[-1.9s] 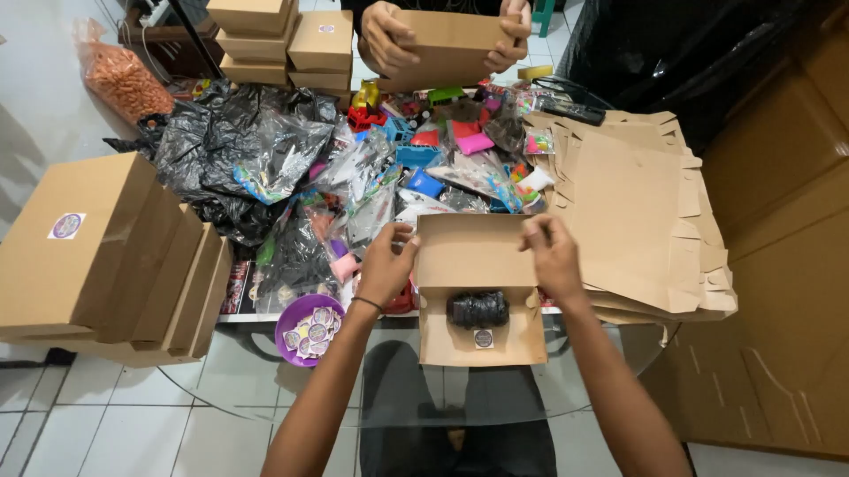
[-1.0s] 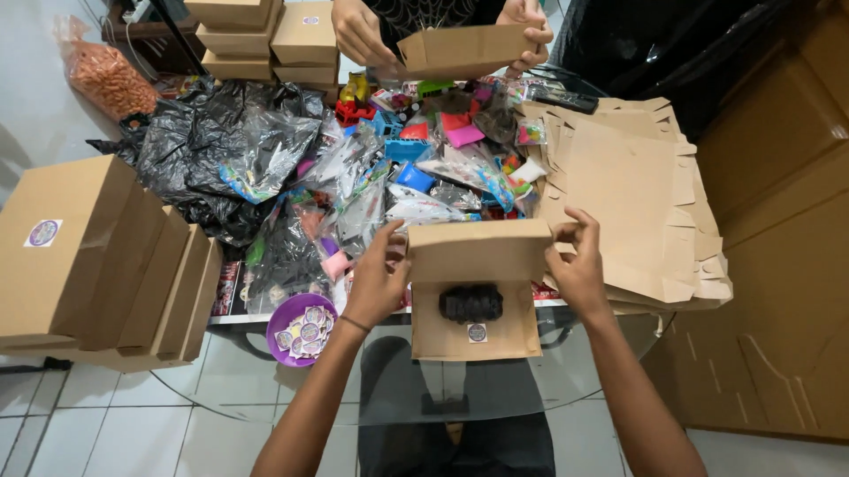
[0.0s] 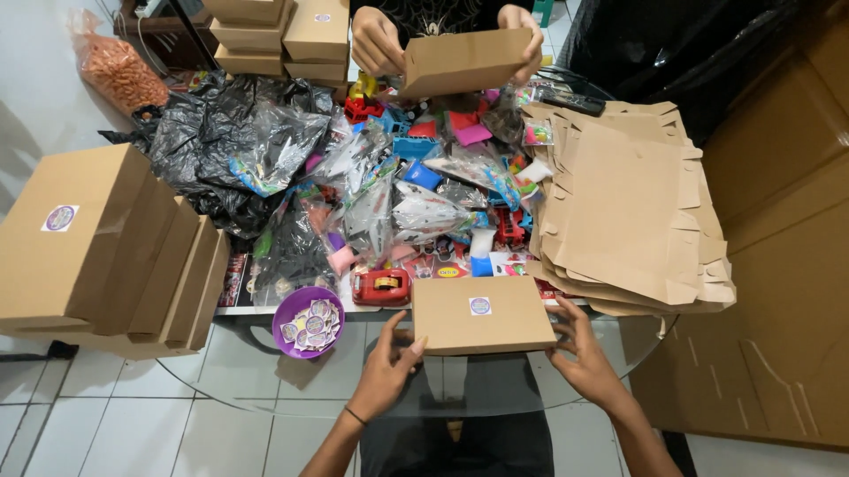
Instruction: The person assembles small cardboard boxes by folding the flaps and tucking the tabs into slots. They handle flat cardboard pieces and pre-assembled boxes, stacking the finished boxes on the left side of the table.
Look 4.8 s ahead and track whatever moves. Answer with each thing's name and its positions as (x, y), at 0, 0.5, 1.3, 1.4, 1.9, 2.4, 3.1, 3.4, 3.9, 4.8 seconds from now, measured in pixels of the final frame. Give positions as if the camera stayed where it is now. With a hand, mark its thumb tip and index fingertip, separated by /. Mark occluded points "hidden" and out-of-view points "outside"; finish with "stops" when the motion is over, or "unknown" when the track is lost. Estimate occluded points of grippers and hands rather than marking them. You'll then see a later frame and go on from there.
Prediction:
small cardboard box with round sticker: (482, 315) (480, 314) (478, 311) (476, 311) (475, 314) (475, 310) (469, 282) (460, 272) (458, 252) (456, 232)
left hand: (420, 342)/(407, 311) (422, 340)/(409, 319) (422, 336)/(417, 341) (420, 335)/(414, 341) (422, 342)/(416, 341) (433, 342)/(422, 322) (417, 320)/(373, 279) (443, 331)/(384, 263) (435, 297)/(389, 252) (447, 272)/(388, 235)
right hand: (544, 349)/(557, 297) (541, 337)/(554, 301) (541, 334)/(554, 303) (539, 335)/(553, 304) (537, 335)/(551, 305) (535, 334)/(550, 303) (540, 308)/(558, 276) (538, 296)/(552, 265) (552, 280)/(562, 254) (478, 278)/(471, 278)

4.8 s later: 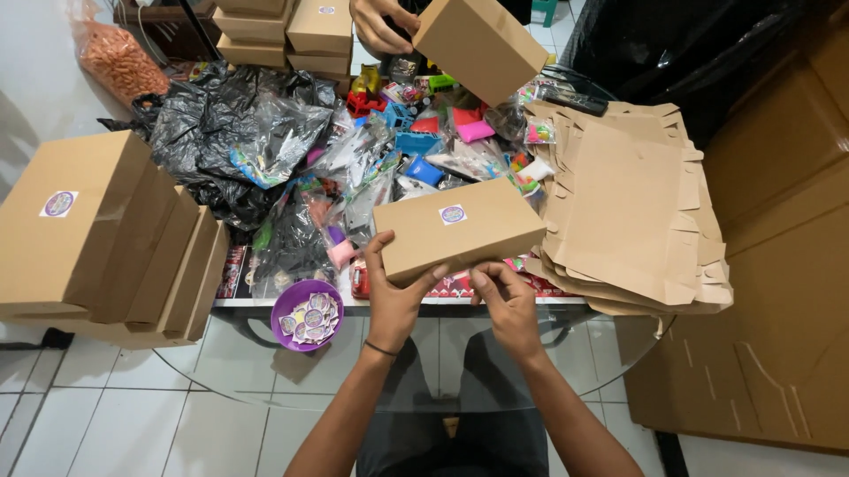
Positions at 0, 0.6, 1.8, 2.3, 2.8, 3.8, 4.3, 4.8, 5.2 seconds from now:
right hand: (478, 274)/(472, 274) (477, 268)/(470, 270) (472, 273)/(472, 267) (474, 265)/(471, 263) (468, 262)/(467, 266) (466, 260)/(467, 264) (466, 260)/(462, 265) stops

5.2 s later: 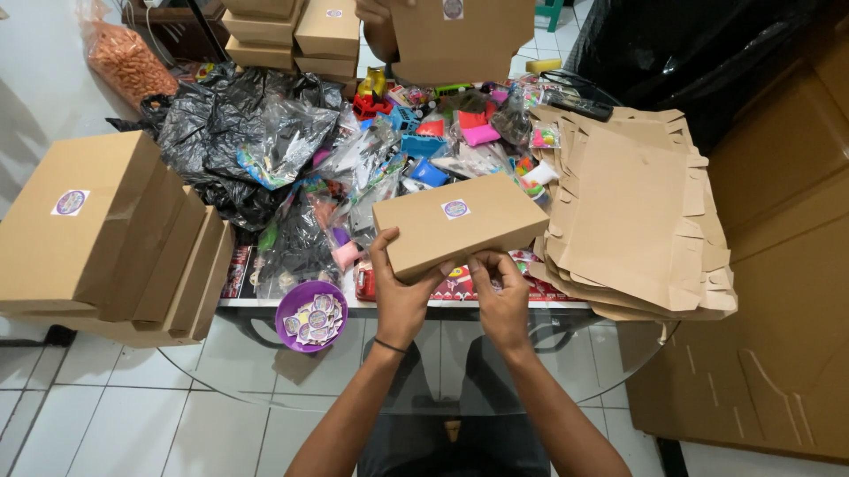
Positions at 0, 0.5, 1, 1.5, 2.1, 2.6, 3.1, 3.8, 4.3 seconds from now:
small cardboard box with round sticker: (459, 224) (460, 224) (459, 225) (458, 225) (459, 227) (473, 242) (487, 272) (475, 261) (473, 259)
left hand: (458, 260)/(396, 223) (459, 261)/(397, 224) (457, 261)/(398, 225) (457, 261)/(398, 225) (457, 265)/(398, 226) (452, 287)/(405, 238) (468, 316)/(426, 253) (469, 309)/(396, 251) (471, 300)/(398, 251)
right hand: (473, 259)/(470, 262) (474, 258)/(471, 262) (474, 259)/(473, 262) (472, 258)/(476, 261) (488, 258)/(493, 257) (581, 256)/(566, 247) (541, 285)/(550, 262) (537, 278)/(533, 257) (533, 278)/(530, 256)

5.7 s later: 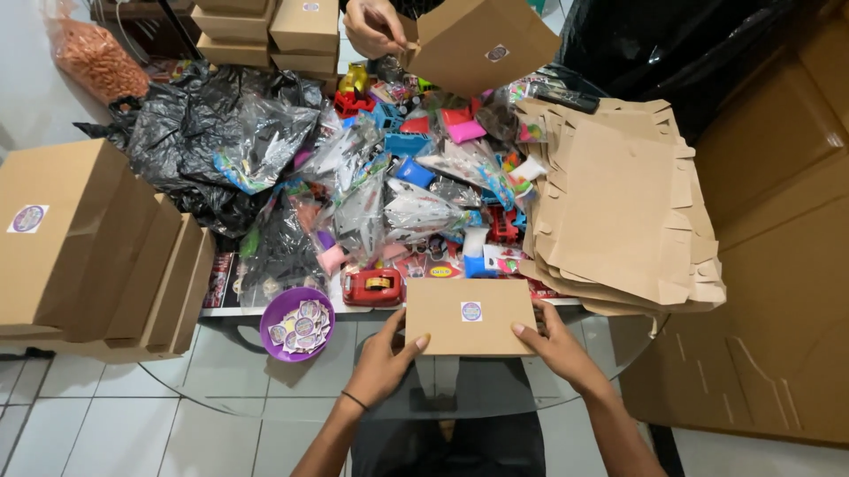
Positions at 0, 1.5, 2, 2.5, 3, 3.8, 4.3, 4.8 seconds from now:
right hand: (515, 324)/(523, 301) (510, 296)/(533, 271) (511, 298)/(537, 265) (511, 298)/(527, 270) (502, 294)/(515, 273) stops

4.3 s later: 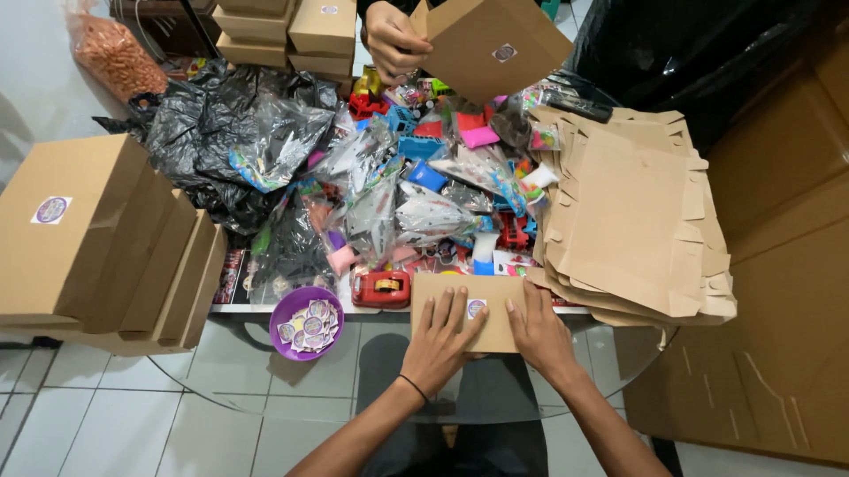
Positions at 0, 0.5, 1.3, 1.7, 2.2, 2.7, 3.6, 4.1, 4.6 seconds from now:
left hand: (479, 353)/(486, 307) (476, 351)/(486, 309) (473, 351)/(483, 305) (475, 348)/(478, 302) (480, 353)/(475, 303) (480, 352)/(478, 303) (482, 355)/(478, 301) (487, 357)/(479, 290) (485, 355)/(477, 288)
right hand: (511, 305)/(523, 281) (511, 303)/(523, 282) (488, 302)/(490, 275) (487, 304)/(490, 273) (484, 304)/(499, 263) (487, 304)/(489, 273) stops

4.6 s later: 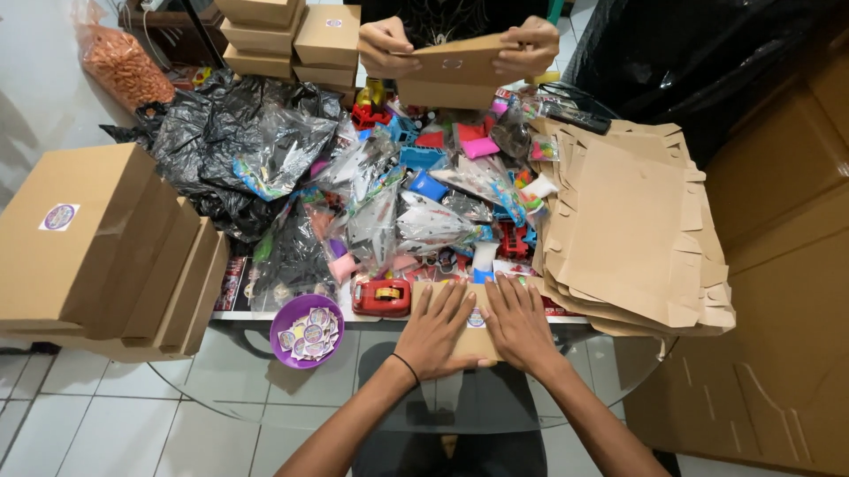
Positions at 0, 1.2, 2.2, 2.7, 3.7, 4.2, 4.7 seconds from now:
small cardboard box with round sticker: (475, 322) (474, 325) (457, 325) (269, 347) (212, 367) (219, 366) (224, 368)
dark toy in clear plastic bag: (292, 250) (292, 250) (292, 250) (292, 250) (292, 250) (302, 231) (310, 202)
left hand: (484, 365)/(476, 297) (432, 359)/(423, 318) (405, 354)/(385, 324) (219, 399)/(170, 386) (173, 422)/(138, 419) (181, 421)/(146, 416) (182, 423)/(153, 416)
right hand: (483, 312)/(486, 281) (493, 310)/(497, 282) (511, 309)/(518, 285) (364, 275)/(361, 267) (300, 264)/(297, 255) (313, 228)/(301, 225) (321, 198)/(330, 156)

